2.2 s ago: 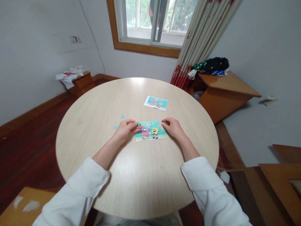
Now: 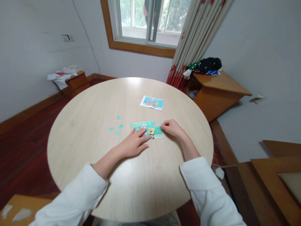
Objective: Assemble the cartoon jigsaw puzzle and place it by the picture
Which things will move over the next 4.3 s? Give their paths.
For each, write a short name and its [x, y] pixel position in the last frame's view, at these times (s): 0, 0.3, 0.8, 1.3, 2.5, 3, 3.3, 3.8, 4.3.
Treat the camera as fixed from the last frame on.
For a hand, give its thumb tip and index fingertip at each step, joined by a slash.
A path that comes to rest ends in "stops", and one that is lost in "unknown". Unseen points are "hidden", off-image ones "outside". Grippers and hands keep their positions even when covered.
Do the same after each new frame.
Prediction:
left hand: [148, 146]/[152, 138] [147, 146]/[152, 138] [147, 146]/[151, 138] [147, 146]/[152, 138] [146, 141]/[150, 133] [118, 121]/[120, 121] [119, 123]/[119, 124] [118, 123]/[119, 124] [116, 124]/[119, 124]

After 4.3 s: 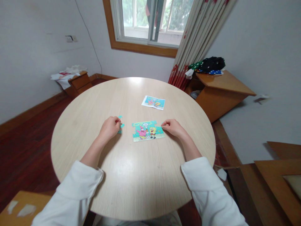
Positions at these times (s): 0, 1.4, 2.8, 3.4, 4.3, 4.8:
turquoise jigsaw piece: [113, 128] [113, 128] [118, 124] [125, 125] [113, 125] hidden
left hand: [118, 123]/[121, 124] [111, 119]/[112, 122] [119, 124]/[117, 124] [125, 123]/[126, 123] [114, 125]/[113, 126] [124, 126]/[122, 125]

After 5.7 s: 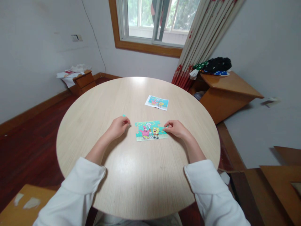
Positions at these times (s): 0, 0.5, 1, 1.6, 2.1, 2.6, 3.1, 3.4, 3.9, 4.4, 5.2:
turquoise jigsaw piece: hidden hidden [116, 125] [116, 125] [116, 125] [116, 125] [116, 125] [116, 125] [117, 124] [117, 125] [131, 124]
turquoise jigsaw piece: [129, 125] [137, 128] stops
left hand: [128, 124]/[129, 125] [136, 128]/[138, 128] [136, 129]/[139, 131] [136, 130]/[139, 130] [137, 131]/[139, 131] [136, 130]/[139, 131] [124, 117]/[122, 122] [116, 117]/[117, 119] [116, 126]/[116, 122] [116, 126]/[117, 126] [130, 123]/[129, 123]

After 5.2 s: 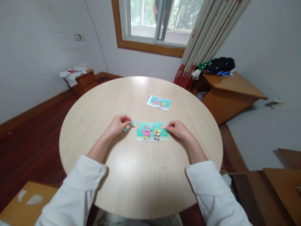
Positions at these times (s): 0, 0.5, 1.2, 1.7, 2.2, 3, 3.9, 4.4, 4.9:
turquoise jigsaw piece: [125, 115] [125, 115] [125, 115] [125, 115] [125, 115] [125, 115] [125, 115] [138, 117] [149, 123]
left hand: [132, 122]/[131, 123] [135, 123]/[135, 125] [137, 126]/[137, 126] [137, 126]/[138, 127] [137, 126]/[137, 127] [121, 114]/[123, 116] [125, 116]/[126, 115] [140, 119]/[137, 118] [150, 127]/[146, 123]
right hand: [164, 129]/[168, 131] [164, 128]/[168, 131] [164, 129]/[168, 131] [164, 128]/[167, 131] [164, 129]/[167, 131] [164, 127]/[168, 131] [169, 120]/[170, 124] [163, 118]/[163, 122] [152, 125]/[148, 122]

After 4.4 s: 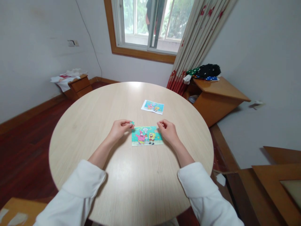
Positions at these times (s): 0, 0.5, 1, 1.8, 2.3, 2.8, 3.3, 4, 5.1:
turquoise jigsaw piece: [132, 123] [143, 129] [155, 127] [156, 128] stops
left hand: [134, 125]/[132, 124] [144, 132]/[141, 128] [144, 131]/[144, 133] [151, 150]/[154, 141] stops
right hand: [157, 123]/[157, 126] [146, 130]/[143, 128] [156, 126]/[155, 126] [156, 129]/[155, 130] [156, 129]/[155, 130] [156, 131]/[156, 129] [157, 130]/[159, 130] stops

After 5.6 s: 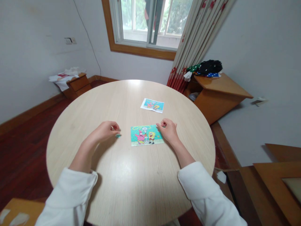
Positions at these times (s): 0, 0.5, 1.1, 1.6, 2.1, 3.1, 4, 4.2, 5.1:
turquoise jigsaw piece: [119, 136] [119, 135] [119, 135] [119, 135] [119, 134] [134, 129] [160, 122] [161, 123] [159, 127]
left hand: [120, 132]/[118, 132] [119, 136]/[119, 136] [119, 135]/[119, 135] [118, 135]/[118, 134] [117, 135]/[119, 135] [136, 128]/[133, 129] [144, 135]/[145, 135] [147, 142]/[151, 139] unknown
right hand: [158, 124]/[162, 128] [159, 123]/[164, 127] [160, 122]/[165, 126] [159, 123]/[165, 127] [159, 123]/[164, 127] [149, 126]/[148, 129] [159, 122]/[157, 121] [162, 122]/[160, 121] [158, 124]/[155, 125]

